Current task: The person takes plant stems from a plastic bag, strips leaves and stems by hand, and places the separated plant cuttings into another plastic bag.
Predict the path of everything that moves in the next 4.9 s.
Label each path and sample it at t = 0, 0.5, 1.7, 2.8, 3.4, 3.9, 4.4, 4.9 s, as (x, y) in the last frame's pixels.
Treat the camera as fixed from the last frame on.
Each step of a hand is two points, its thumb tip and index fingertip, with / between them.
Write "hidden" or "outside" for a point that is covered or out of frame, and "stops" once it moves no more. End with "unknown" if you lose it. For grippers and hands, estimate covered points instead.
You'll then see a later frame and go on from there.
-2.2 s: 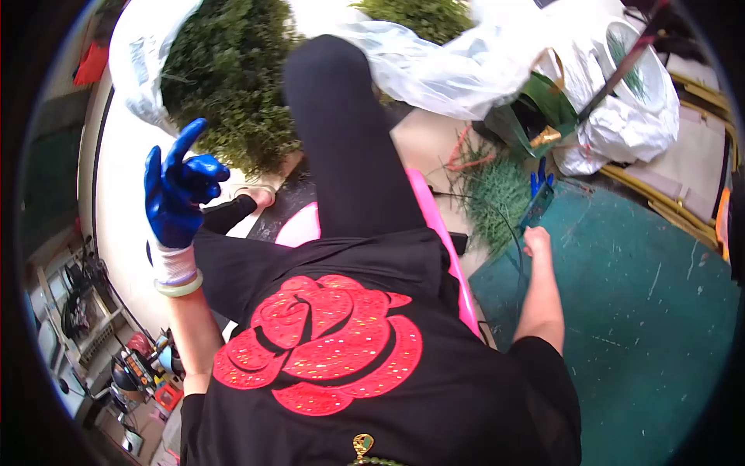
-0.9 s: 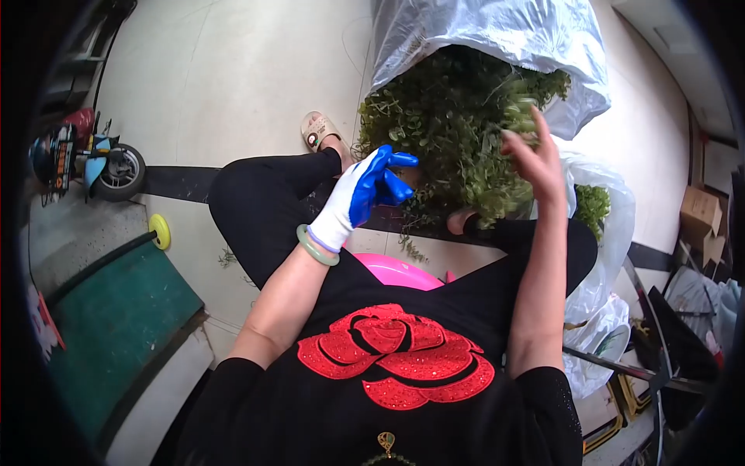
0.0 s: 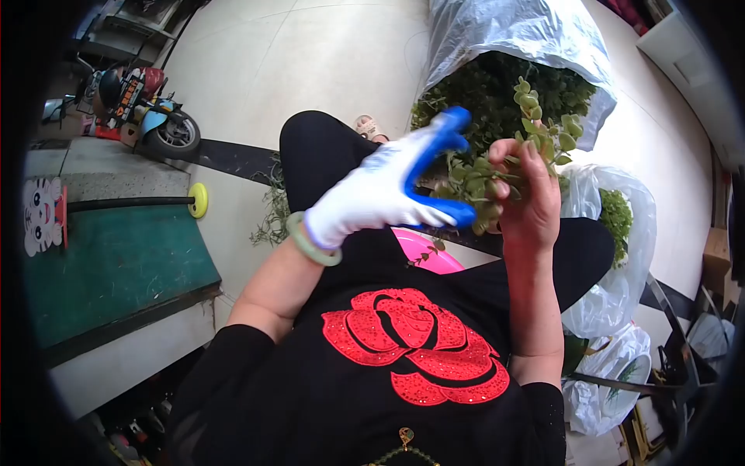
leafy green plant stem: (512, 157) (472, 138) (481, 167) (479, 167) (490, 177) (486, 176) (509, 165) (478, 156)
left hand: (454, 211)/(464, 116) (449, 193)/(445, 152) (469, 188)/(465, 172) (462, 108)/(487, 130) (482, 135)/(493, 133) (476, 91)/(492, 100) (496, 82)/(518, 84) (420, 59)/(458, 58)
right hand: (533, 148)/(522, 119) (612, 187)/(669, 149) (519, 194)/(514, 160) (560, 212)/(556, 227) (487, 175)/(483, 179) (625, 240)/(628, 239) (495, 206)/(529, 135) (526, 191)/(524, 178)

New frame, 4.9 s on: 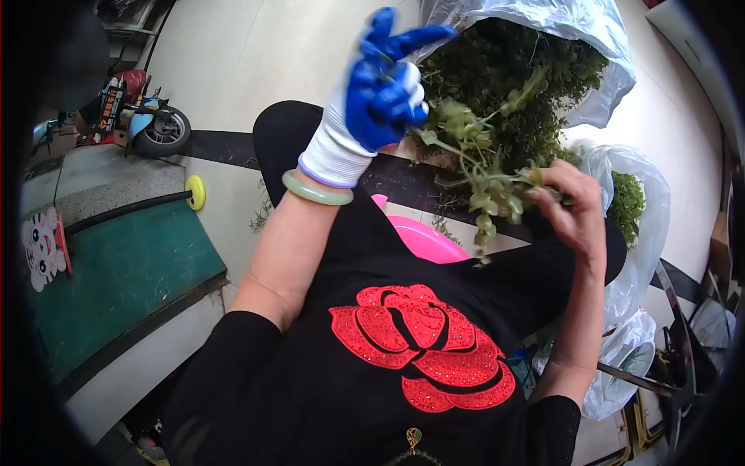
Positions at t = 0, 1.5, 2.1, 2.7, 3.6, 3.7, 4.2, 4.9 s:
leafy green plant stem: (477, 157) (480, 177) (469, 284) (464, 199) (198, 143) (234, 171) hidden hidden
leafy green plant stem: hidden hidden hidden hidden hidden hidden (514, 148) (601, 210)
left hand: (396, 40)/(447, 34) (467, 230)/(449, 228) (423, 293)/(408, 278) (476, 213)/(447, 223) (196, 143)/(208, 149) (240, 172)/(245, 177) (229, 203)/(247, 213) (525, 213)/(557, 167)
right hand: (535, 193)/(532, 177) (527, 218)/(525, 118) (503, 294)/(531, 282) (485, 251)/(485, 194) (517, 161)/(522, 166) (502, 163)/(515, 161) (527, 143)/(523, 141) (655, 214)/(633, 215)

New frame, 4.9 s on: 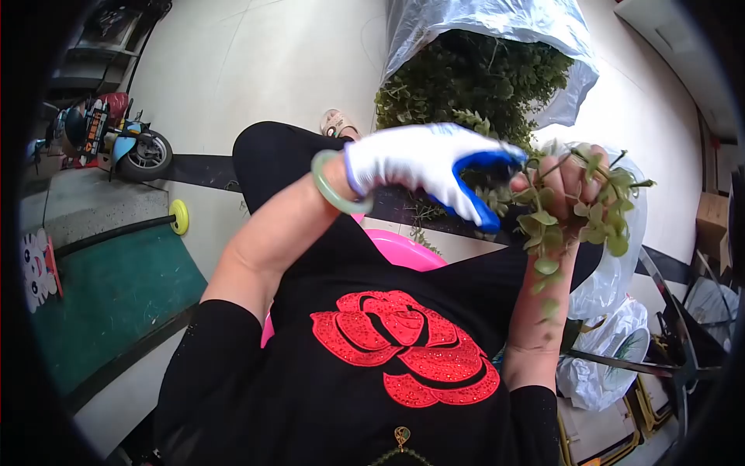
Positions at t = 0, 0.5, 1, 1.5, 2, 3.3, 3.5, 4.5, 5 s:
leafy green plant stem: (559, 198) (504, 175) (492, 173) (478, 233) (455, 252) (467, 173) (449, 176) (440, 167) (407, 158)
bunch of leafy cuttings: hidden hidden (635, 216) (538, 201) (533, 171) (509, 211) (509, 214) (507, 183) (545, 207)
left hand: (485, 210)/(514, 164) (475, 180)/(471, 168) (460, 201)/(466, 180) (457, 257)/(446, 244) (446, 259)/(436, 262) (442, 198)/(456, 178) (444, 203)/(451, 184) (460, 137)/(458, 163) (363, 146)/(395, 121)
right hand: (615, 194)/(592, 198) (591, 203)/(576, 202) (618, 230)/(634, 158) (509, 207)/(510, 198) (541, 159)/(546, 157) (479, 190)/(474, 194) (477, 192)/(474, 197) (480, 190)/(495, 145) (535, 194)/(534, 187)

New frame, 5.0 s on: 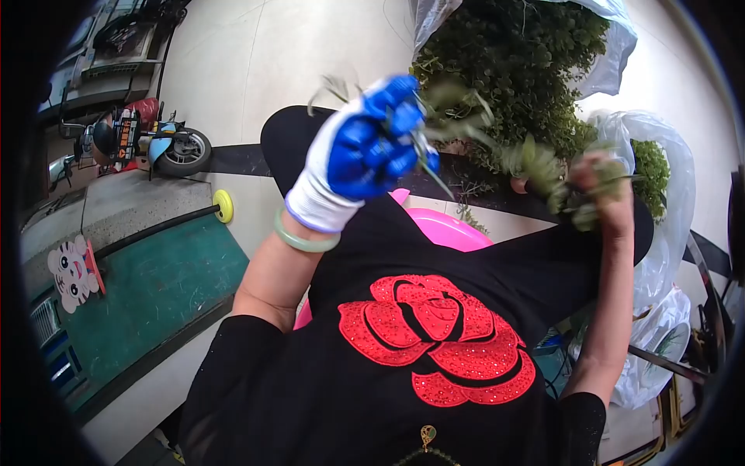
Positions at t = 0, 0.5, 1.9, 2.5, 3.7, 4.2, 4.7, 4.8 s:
leafy green plant stem: (431, 134) (454, 111) (215, 109) hidden (231, 182) (216, 131) hidden hidden
bunch of leafy cuttings: (594, 186) (495, 173) (695, 255) (653, 168) hidden hidden hidden hidden
left hand: (380, 124)/(413, 93) (450, 68)/(475, 81) (208, 112)/(209, 96) (273, 194)/(255, 192) (184, 212)/(255, 166) (171, 241)/(185, 203) (158, 249)/(173, 268) (181, 205)/(200, 235)
right hand: (582, 170)/(580, 163) (468, 204)/(470, 179) (692, 226)/(696, 221) (650, 179)/(659, 168) (352, 126)/(340, 96) (243, 109)/(244, 117) (276, 185)/(264, 167) (387, 128)/(382, 113)

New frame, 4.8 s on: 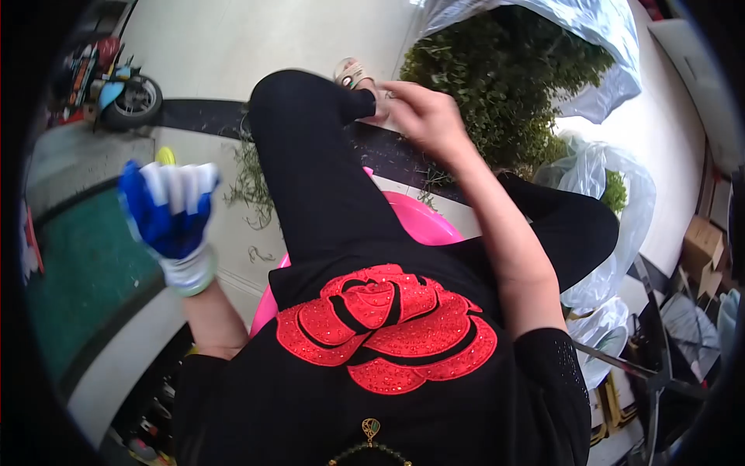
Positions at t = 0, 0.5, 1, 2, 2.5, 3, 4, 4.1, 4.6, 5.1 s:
leafy green plant stem: hidden hidden hidden (668, 177) (651, 191) (631, 173) (516, 145) (513, 144) (521, 179) (500, 217)
left hand: (131, 181)/(155, 224) (477, 103)/(481, 129) (469, 91)/(474, 99) (707, 98)/(699, 108) unknown
right hand: (391, 111)/(387, 93) (492, 104)/(489, 112) (491, 154)/(492, 159) (642, 167)/(653, 139) (580, 183)/(595, 129) (613, 179)/(631, 147) (530, 189)/(566, 130) (535, 189)/(529, 152) (570, 195)/(544, 211) (542, 198)/(539, 195)

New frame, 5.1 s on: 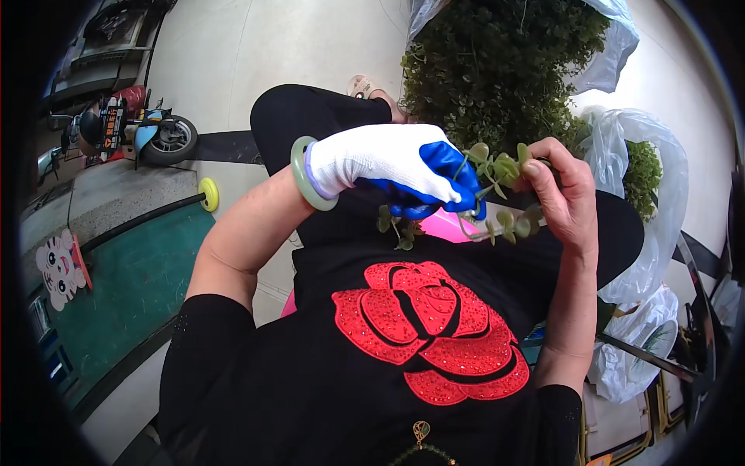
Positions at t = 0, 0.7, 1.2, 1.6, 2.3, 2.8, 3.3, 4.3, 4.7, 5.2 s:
leafy green plant stem: (477, 192) (428, 226) (441, 165) (405, 139) (506, 109) (495, 138) (496, 153) (481, 206) (358, 99) (431, 71)
bunch of leafy cuttings: hidden hidden (521, 249) (579, 182) (541, 129) (613, 182) (544, 163) (511, 260) (571, 240) (589, 270)
left hand: (463, 203)/(465, 204) (414, 203)/(425, 189) (433, 188)/(441, 168) (438, 18)/(501, 45) (478, 168)/(482, 130) (476, 138)/(466, 146) (481, 141)/(466, 137) (470, 222)/(478, 227) (359, 105)/(392, 114) (407, 90)/(434, 125)
right hand: (526, 167)/(525, 165) (585, 191)/(584, 192) (520, 248)/(519, 242) (548, 190)/(551, 163) (508, 112)/(490, 132) (637, 168)/(607, 137) (498, 161)/(479, 126) (512, 254)/(527, 238) (552, 238)/(557, 223) (597, 236)/(624, 223)

